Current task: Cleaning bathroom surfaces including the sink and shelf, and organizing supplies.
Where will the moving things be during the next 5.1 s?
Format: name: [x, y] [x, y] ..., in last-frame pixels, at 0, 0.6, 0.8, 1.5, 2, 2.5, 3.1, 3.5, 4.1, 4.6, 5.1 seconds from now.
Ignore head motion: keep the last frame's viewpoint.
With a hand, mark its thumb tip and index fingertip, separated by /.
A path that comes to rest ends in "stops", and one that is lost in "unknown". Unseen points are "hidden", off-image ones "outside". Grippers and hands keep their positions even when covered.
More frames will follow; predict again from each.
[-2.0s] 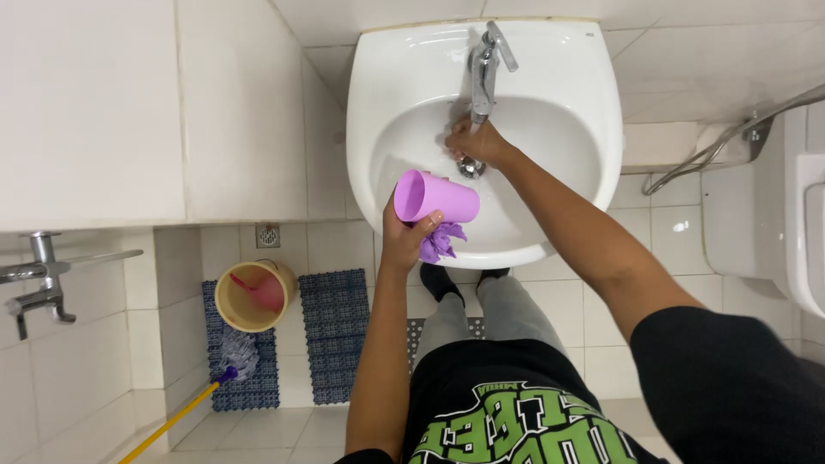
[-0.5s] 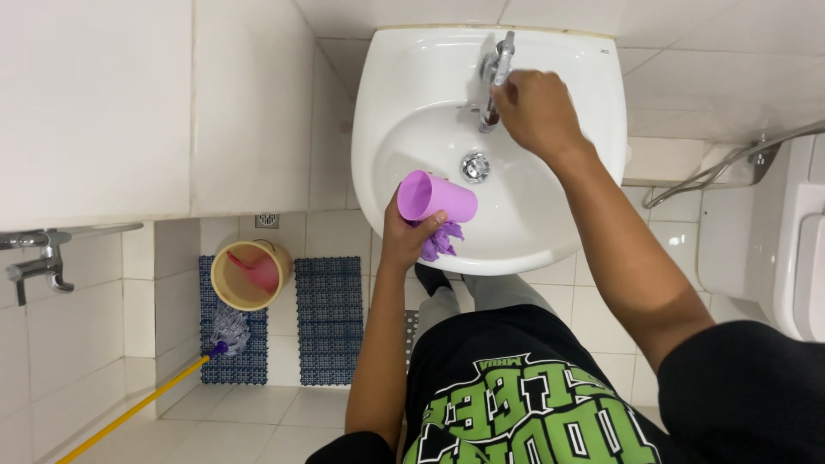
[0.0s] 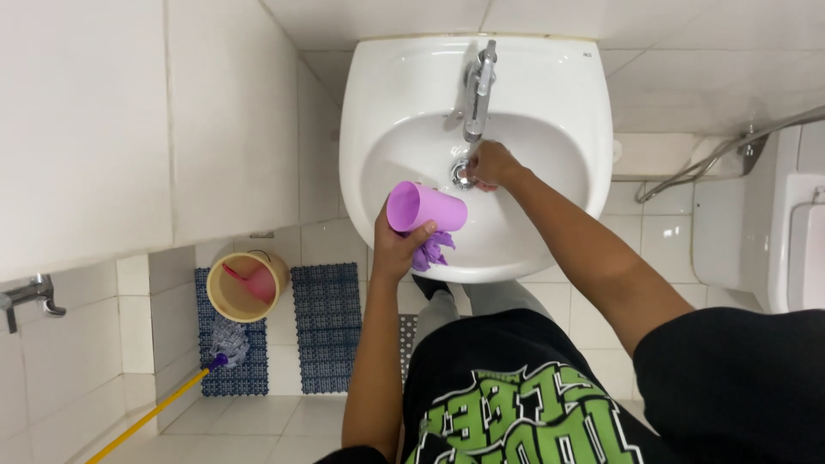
lilac plastic cup: [427, 209] [440, 202] [449, 203] [676, 230] [727, 262] [599, 64] [591, 63] stops
purple cleaning cloth: [432, 250] [441, 242] [449, 243] [546, 261] [542, 242] [524, 211] [542, 168] [680, 223] [808, 423] outside [753, 451]
left hand: [436, 226]/[421, 192] [448, 218]/[436, 191] [450, 210]/[429, 185] [557, 237]/[546, 192] [521, 216]/[536, 216] [506, 206]/[509, 191] [519, 154]/[540, 141] [675, 201]/[695, 192] [796, 405]/[809, 396] [768, 423]/[792, 400] [706, 405]/[694, 381]
right hand: [461, 174]/[477, 181] [483, 179]/[497, 182] [537, 141]/[551, 152] [648, 246]/[693, 204] [705, 267]/[742, 251] [577, 85]/[616, 13] [573, 102]/[622, 12] [729, 211]/[721, 218] outside outside outside

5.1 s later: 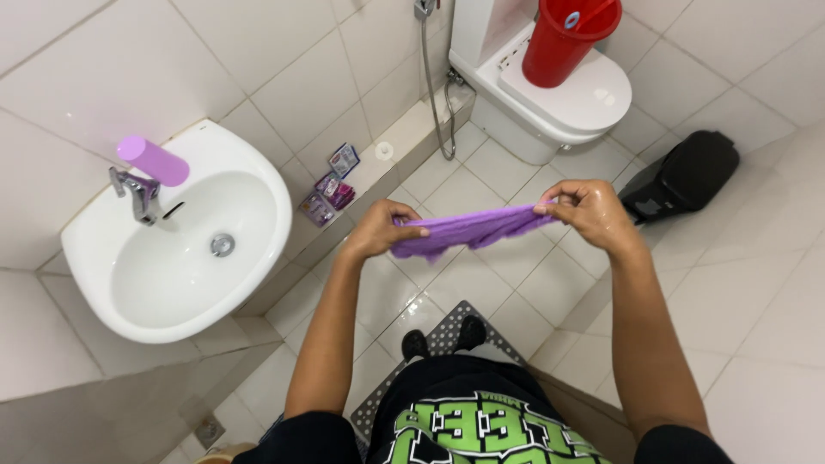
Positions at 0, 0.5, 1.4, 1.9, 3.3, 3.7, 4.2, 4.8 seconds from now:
purple cleaning cloth: [470, 231] [432, 232] [405, 189] [399, 230] [395, 152] [346, 247] outside outside
left hand: [427, 237]/[418, 231] [358, 209]/[356, 203] [411, 199]/[404, 190] [383, 184]/[386, 178] [393, 165]/[378, 149] [294, 237]/[318, 223] outside [142, 451]/[127, 438]
right hand: [540, 205]/[545, 205] [501, 215]/[508, 208] [430, 189]/[434, 172] [417, 185]/[422, 177] [399, 119]/[372, 135] [325, 277]/[342, 260] outside outside

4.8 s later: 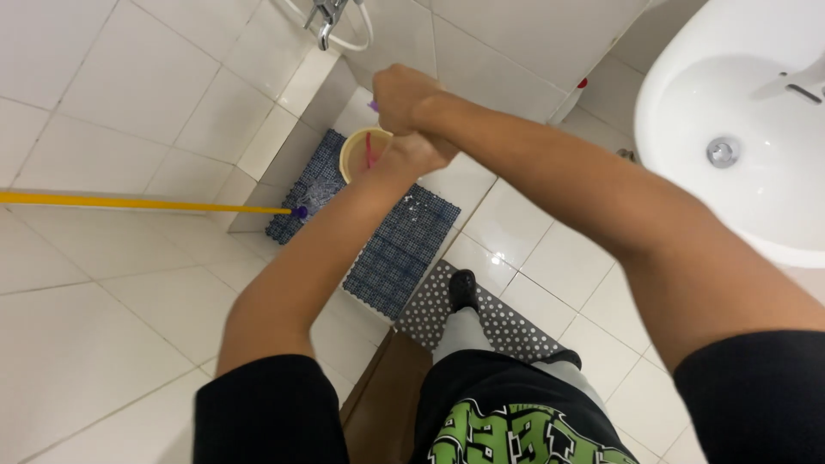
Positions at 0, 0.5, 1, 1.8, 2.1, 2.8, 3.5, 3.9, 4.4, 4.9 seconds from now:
purple cleaning cloth: [376, 106] [366, 75] [417, 129] [462, 184] hidden hidden [585, 243] outside outside outside
left hand: [457, 138]/[466, 121] [456, 120]/[461, 107] [404, 144]/[412, 120] [531, 213]/[496, 213] [493, 203]/[479, 202] [469, 128]/[464, 122] [575, 188]/[568, 187] outside outside outside
right hand: [389, 121]/[390, 113] [371, 80]/[379, 72] [404, 117]/[418, 117] [396, 130]/[437, 155] [391, 191]/[425, 190] [362, 83]/[363, 83] [609, 258]/[606, 245] outside outside outside

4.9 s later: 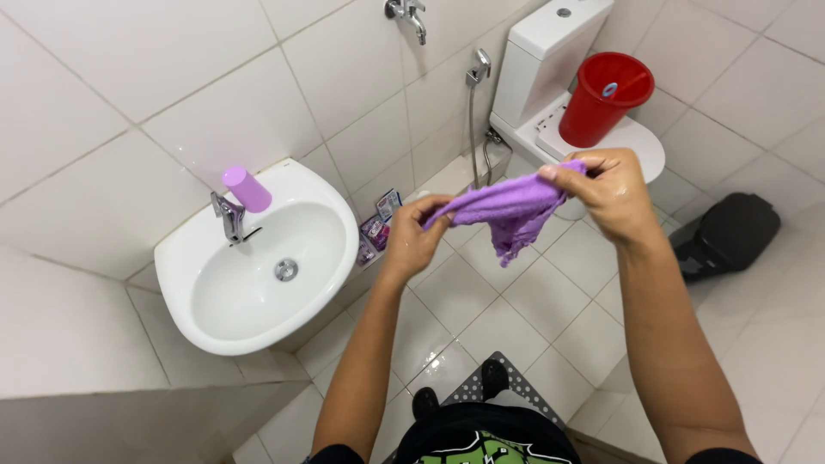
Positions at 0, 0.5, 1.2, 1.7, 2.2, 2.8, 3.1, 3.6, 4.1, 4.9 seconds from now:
purple cleaning cloth: [513, 209] [551, 214] [724, 205] [780, 201] [783, 166] outside outside outside outside outside
left hand: [451, 214]/[456, 203] [504, 177]/[506, 170] [728, 152]/[737, 145] [799, 145]/[795, 144] outside outside outside outside outside outside
right hand: [549, 169]/[551, 182] [707, 168]/[689, 192] [769, 219]/[777, 209] outside [777, 193]/[773, 190] outside outside outside outside outside

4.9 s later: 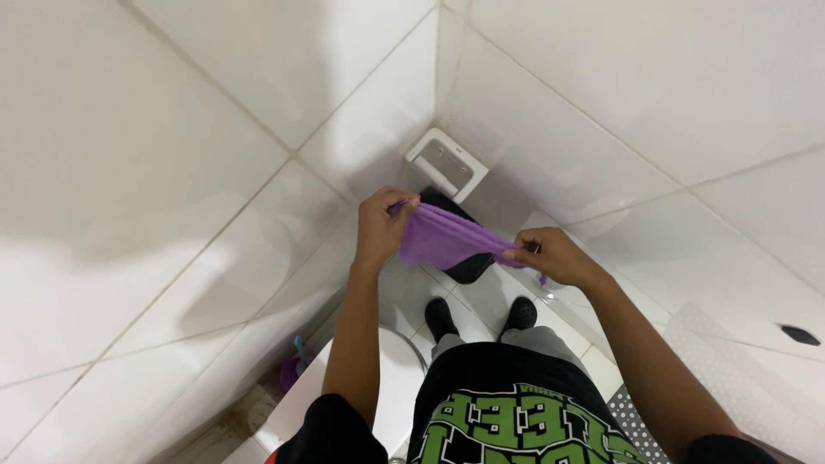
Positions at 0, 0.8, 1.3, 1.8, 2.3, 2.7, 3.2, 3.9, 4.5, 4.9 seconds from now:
purple cleaning cloth: [450, 238] [481, 235] [518, 262] [517, 257] [504, 268] [532, 239] [518, 238] [489, 223] [506, 192] [513, 213]
left hand: [417, 204]/[417, 202] [419, 202]/[414, 197] [410, 206]/[411, 196] [420, 181]/[419, 185] [523, 173]/[527, 168] [536, 175]/[541, 166] [526, 177]/[534, 164] [466, 171]/[466, 163] [448, 147]/[448, 140] [446, 144]/[447, 138]
right hand: [507, 256]/[518, 263] [523, 262]/[532, 238] [616, 270]/[630, 236] [605, 296]/[594, 277] [538, 247]/[517, 232] [535, 215]/[534, 204] [540, 184]/[551, 175] [548, 208]/[553, 194] [550, 215]/[561, 199] [550, 200]/[585, 163]

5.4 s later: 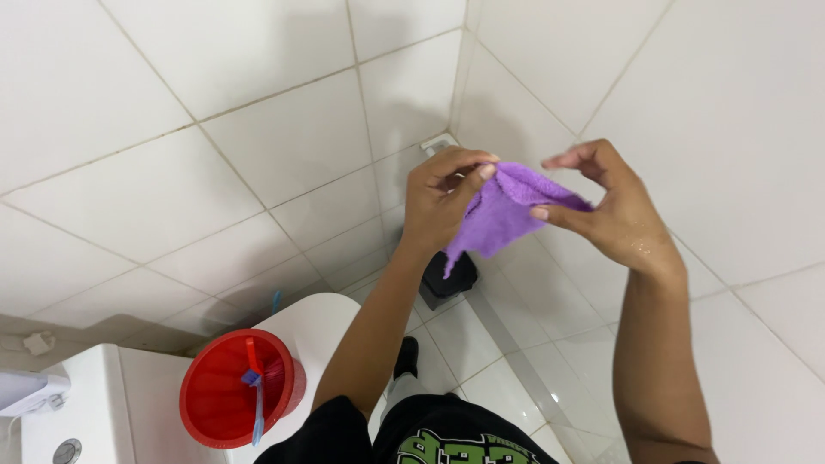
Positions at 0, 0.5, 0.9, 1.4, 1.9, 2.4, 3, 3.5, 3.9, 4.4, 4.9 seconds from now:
purple cleaning cloth: [503, 209] [481, 223] [488, 207] [494, 217] [511, 198] [518, 220] [485, 228] [469, 237] [461, 256] [437, 243] [433, 240]
left hand: [483, 164]/[487, 155] [475, 208]/[456, 177] [457, 217]/[467, 207] [457, 224]/[449, 217] [454, 235]/[452, 229] [451, 265]/[438, 264] [408, 262]/[397, 247] [404, 226]/[398, 208] [454, 237]/[448, 244] [424, 226]/[414, 224] [416, 214]/[408, 215]
right hand: [540, 208]/[565, 179] [493, 164]/[488, 164] [507, 162]/[503, 165] [536, 155]/[533, 153] [568, 137]/[567, 139] [596, 137]/[596, 139] [589, 152]/[581, 160] [518, 180]/[513, 179] [460, 259]/[467, 229] [460, 267]/[468, 273] [457, 258]/[459, 256]

